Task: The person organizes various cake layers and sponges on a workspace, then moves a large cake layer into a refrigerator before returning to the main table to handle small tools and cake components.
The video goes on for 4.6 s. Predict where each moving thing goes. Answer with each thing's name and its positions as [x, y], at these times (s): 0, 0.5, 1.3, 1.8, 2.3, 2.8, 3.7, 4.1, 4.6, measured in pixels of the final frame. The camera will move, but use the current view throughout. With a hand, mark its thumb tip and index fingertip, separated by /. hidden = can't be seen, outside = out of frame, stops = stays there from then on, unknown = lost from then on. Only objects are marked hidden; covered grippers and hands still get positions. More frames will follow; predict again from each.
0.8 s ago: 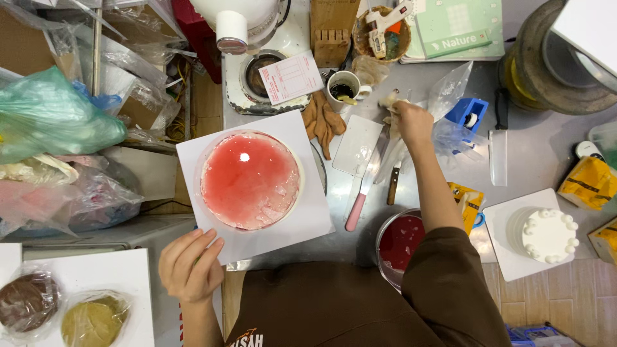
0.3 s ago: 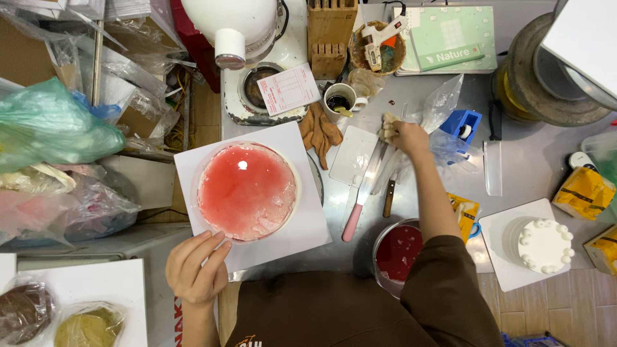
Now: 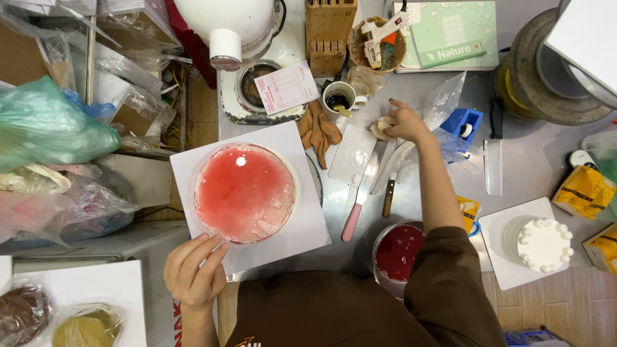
crumpled beige wiping cloth: [382, 127] [408, 102] [386, 156] [315, 274] [326, 277] [359, 287] [343, 282] [344, 257] [269, 273]
left hand: [212, 249]/[223, 245] [220, 251]/[228, 248] [242, 307]/[250, 305] outside outside outside outside outside outside
right hand: [386, 133]/[387, 116] [404, 111]/[410, 99] [388, 165]/[385, 152] [321, 280]/[309, 274] [328, 279]/[323, 272] [362, 295]/[360, 282] [346, 285]/[346, 274] [351, 263]/[350, 252] [275, 271]/[267, 266]

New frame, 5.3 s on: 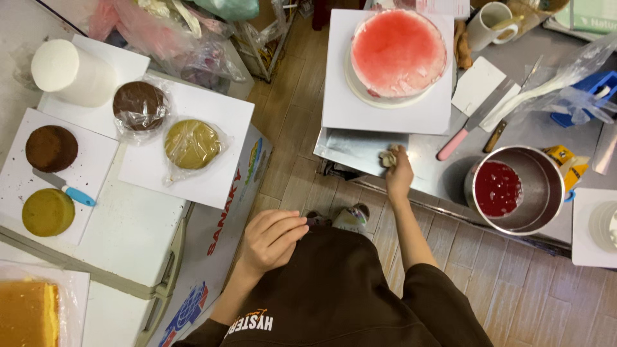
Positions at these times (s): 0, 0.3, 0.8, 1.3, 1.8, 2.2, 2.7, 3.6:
crumpled beige wiping cloth: [389, 157] [336, 140] [333, 166] [452, 188] [436, 148] [425, 119] [438, 156] [485, 103]
left hand: [300, 227]/[305, 226] [284, 242]/[288, 241] [297, 234]/[301, 232] [377, 225]/[383, 226] [417, 201]/[427, 198] [440, 189]/[451, 184] [486, 184]/[498, 180] [421, 141]/[429, 117]
right hand: [389, 160]/[387, 146] [343, 144]/[339, 131] [341, 170]/[331, 160] [456, 197]/[460, 177] [433, 107]/[442, 93] [423, 118]/[422, 111] [430, 163]/[429, 146] [522, 164]/[536, 149]

